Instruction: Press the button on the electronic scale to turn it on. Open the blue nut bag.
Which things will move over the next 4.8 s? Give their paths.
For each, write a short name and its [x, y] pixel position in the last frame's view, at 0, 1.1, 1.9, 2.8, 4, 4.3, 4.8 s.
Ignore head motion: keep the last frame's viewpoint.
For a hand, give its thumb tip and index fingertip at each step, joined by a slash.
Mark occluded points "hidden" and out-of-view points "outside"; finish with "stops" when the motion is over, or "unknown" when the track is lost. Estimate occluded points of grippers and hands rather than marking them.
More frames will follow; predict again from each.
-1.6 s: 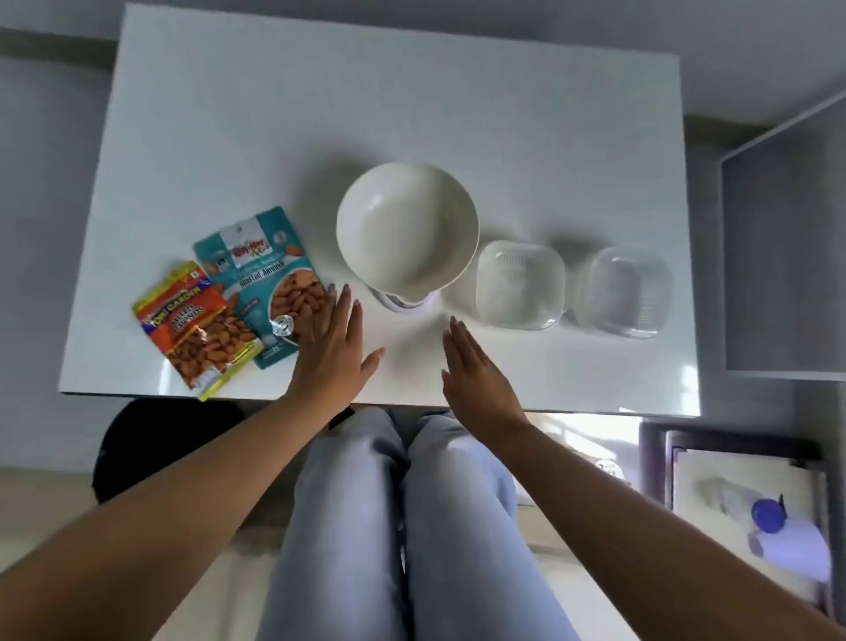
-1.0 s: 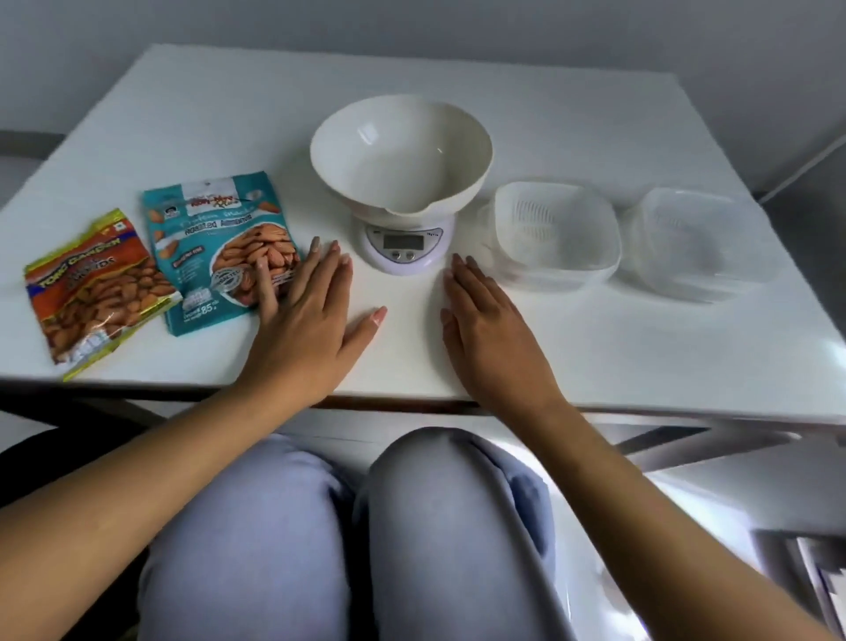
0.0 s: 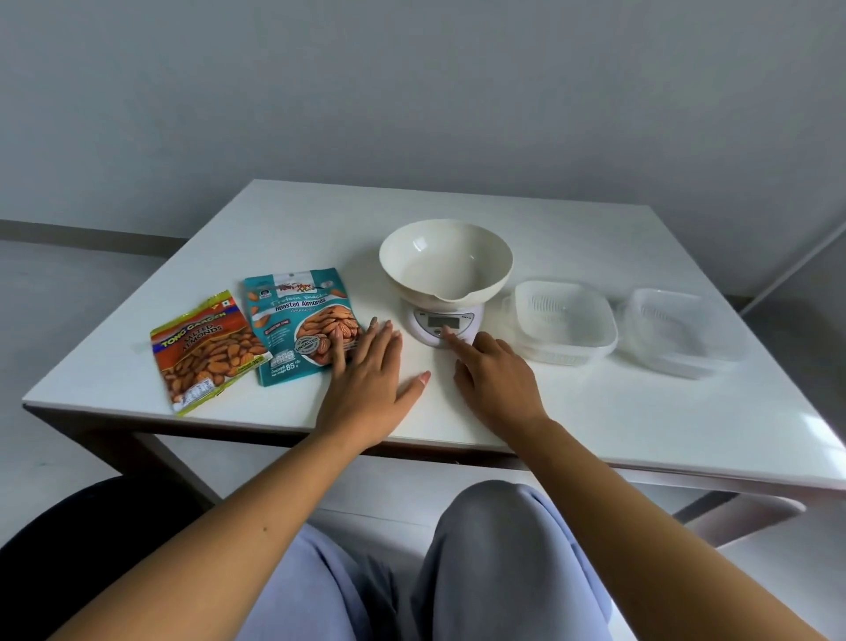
blue roasted almond bag: [303, 325] [303, 325] [303, 325] [321, 324] [362, 364] [353, 382] [323, 358]
left hand: [424, 371]/[397, 325] [424, 370]/[395, 325] [422, 372]/[395, 330] [316, 313]/[262, 312] [332, 297]/[326, 330] [318, 297]/[315, 336] [296, 281]/[297, 318]
right hand: [465, 361]/[449, 330] [468, 363]/[478, 330] [472, 364]/[479, 334] [475, 365]/[475, 340] [399, 262]/[402, 282] [431, 247]/[429, 285] [398, 291]/[393, 307]

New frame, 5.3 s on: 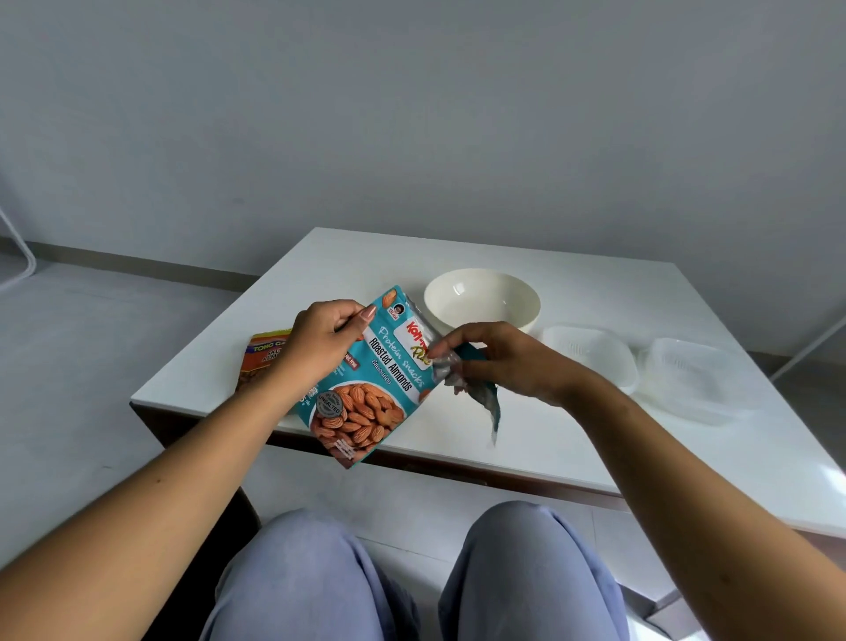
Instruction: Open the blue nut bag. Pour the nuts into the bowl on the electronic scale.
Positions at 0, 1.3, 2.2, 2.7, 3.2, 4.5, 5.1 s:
blue roasted almond bag: [371, 378] [377, 350] [399, 263] [444, 251] [448, 249] [411, 353] [413, 373]
left hand: [370, 307]/[370, 329] [426, 329]/[404, 294] [396, 292]/[417, 232] [452, 279]/[450, 233] [445, 277]/[470, 232] [410, 342]/[409, 333] [393, 285]/[395, 304]
right hand: [450, 363]/[435, 355] [438, 356]/[412, 344] [458, 315]/[439, 303] [465, 308]/[451, 292] [458, 309]/[447, 298] [466, 278]/[475, 294] [438, 295]/[465, 280]

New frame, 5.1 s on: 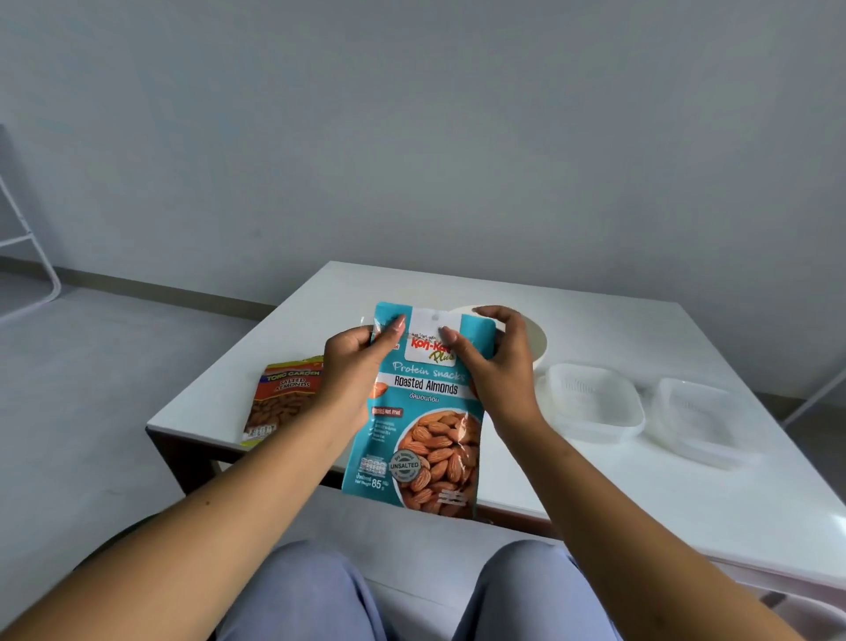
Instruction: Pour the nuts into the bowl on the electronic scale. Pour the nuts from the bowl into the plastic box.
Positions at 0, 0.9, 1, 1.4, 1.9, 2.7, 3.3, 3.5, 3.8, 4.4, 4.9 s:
blue roasted almond bag: [423, 408] [431, 407] [432, 408] [406, 412] [378, 403] stops
clear plastic box with white insert: [592, 404] [592, 404] [592, 404] [592, 404] [592, 404] [592, 404] [558, 429] [525, 439] [526, 445] [508, 455] [506, 458]
clear plastic lid: [595, 395] [595, 395] [595, 395] [595, 395] [595, 395] [595, 395] [559, 421] [524, 432] [526, 438] [507, 446] [498, 423]
left hand: [406, 322]/[407, 340] [363, 325]/[377, 340] [367, 324]/[388, 348] [350, 344]/[364, 370] [370, 410]/[362, 394] [379, 431]/[368, 416] [440, 450]/[430, 414] [456, 445]/[455, 409] [495, 451]/[481, 401] [537, 508]/[521, 397] [521, 465]/[490, 372]
right hand: [449, 333]/[474, 319] [459, 348]/[459, 358] [459, 350]/[461, 360] [435, 368]/[440, 368] [420, 408]/[419, 398] [513, 421]/[510, 398] [543, 454]/[540, 430] [512, 460]/[498, 436] [592, 428]/[587, 424] [549, 430]/[554, 461] [553, 431]/[556, 460]

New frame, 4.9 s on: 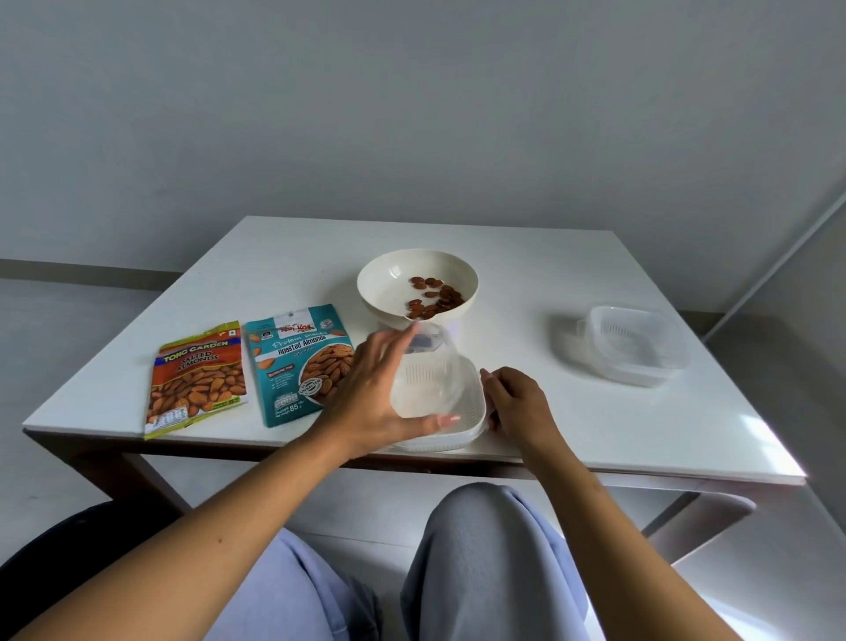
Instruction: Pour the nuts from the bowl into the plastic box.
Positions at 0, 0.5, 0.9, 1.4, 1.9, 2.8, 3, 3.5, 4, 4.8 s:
white scale bowl: [418, 288] [418, 288] [416, 282] [434, 288] [429, 321] [422, 279] [418, 286] stops
clear plastic box with white insert: [436, 406] [430, 401] [430, 401] [430, 401] [430, 401] [430, 401] [430, 401] [430, 401] [439, 400] [460, 389]
clear plastic lid: [423, 371] [309, 346] [310, 346] [307, 347] [309, 351] [308, 348] [308, 347] [323, 352] [436, 388] [462, 380]
portion of roasted almonds: [434, 299] [434, 299] [434, 297] [446, 342] [432, 401] [436, 411] stops
left hand: [446, 413]/[413, 319] [337, 363]/[300, 315] [336, 363]/[303, 316] [332, 365]/[301, 316] [332, 363]/[301, 318] [332, 365]/[302, 318] [333, 364]/[301, 316] [350, 372]/[318, 317] [461, 448]/[444, 339] [455, 424]/[424, 352]
right hand: [485, 372]/[489, 401] [487, 287]/[480, 311] [472, 304]/[469, 308] [498, 323]/[494, 308] [491, 329]/[494, 310] [483, 290]/[477, 288] [474, 292]/[472, 293] [489, 299]/[482, 320] [494, 369]/[496, 407] [512, 359]/[514, 393]

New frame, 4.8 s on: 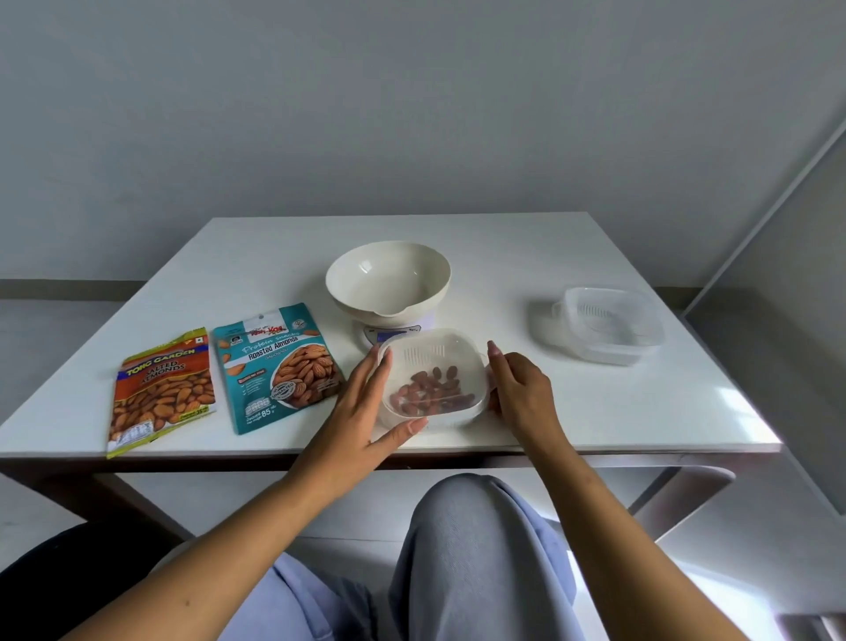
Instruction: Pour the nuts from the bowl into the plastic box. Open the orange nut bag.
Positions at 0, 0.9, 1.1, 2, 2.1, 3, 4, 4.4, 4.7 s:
orange salted almond bag: [161, 390] [161, 390] [161, 390] [166, 379] [165, 383] [203, 375] [290, 335] [288, 261] [307, 256]
clear plastic box with white insert: [434, 382] [498, 308] stops
clear plastic lid: [434, 373] [498, 298] stops
portion of roasted almonds: [431, 393] [492, 314] stops
left hand: [428, 419]/[396, 347] [434, 404]/[429, 374] [433, 403]/[430, 371] [211, 374]/[139, 358] [219, 384]/[120, 369] [238, 408]/[157, 313] [304, 377]/[252, 300] [229, 215]/[299, 269] [272, 209]/[294, 229]
right hand: [487, 348]/[491, 381] [512, 318]/[520, 296] [510, 322]/[523, 295] [294, 412]/[295, 375] [295, 413]/[295, 374] [304, 361]/[304, 366] [333, 298]/[344, 298] [320, 234]/[337, 240] [353, 243]/[358, 233]

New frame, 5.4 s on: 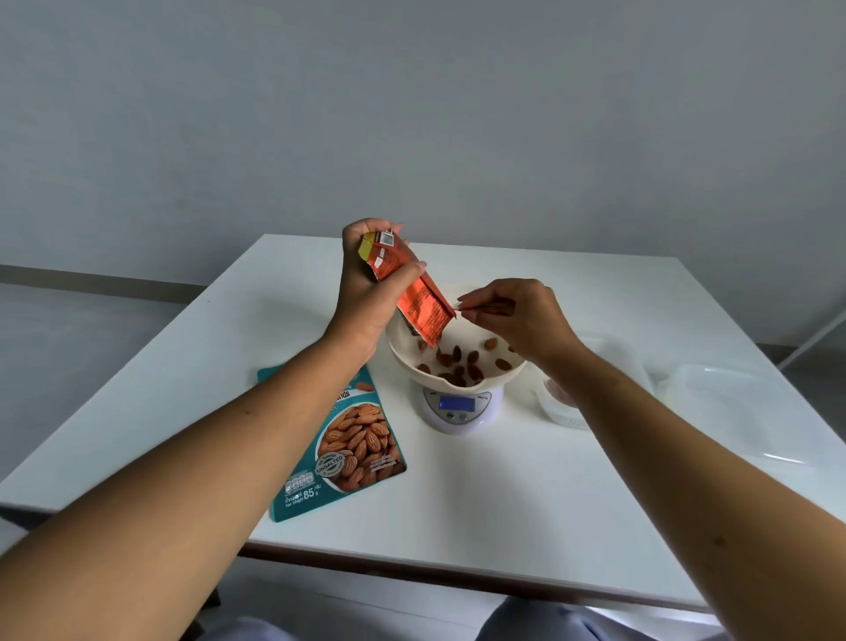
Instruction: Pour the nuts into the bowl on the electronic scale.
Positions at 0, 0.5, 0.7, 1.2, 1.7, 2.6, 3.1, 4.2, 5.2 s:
orange salted almond bag: [408, 286] [414, 286] [420, 286] [368, 312] [324, 342] [356, 438] [371, 465] [369, 493] [257, 458]
left hand: [421, 269]/[392, 233] [433, 262]/[395, 230] [416, 261]/[384, 253] [336, 354]/[334, 348] [293, 389]/[282, 383] [322, 406]/[325, 400] [309, 395]/[315, 406] [296, 407]/[312, 406] [184, 414]/[209, 433]
right hand: [469, 316]/[466, 306] [472, 317]/[471, 310] [486, 275]/[493, 276] [470, 259]/[459, 266] [443, 304]/[426, 333] [397, 349]/[392, 341] [391, 365]/[393, 368] [372, 397]/[380, 392] [285, 483]/[302, 416]

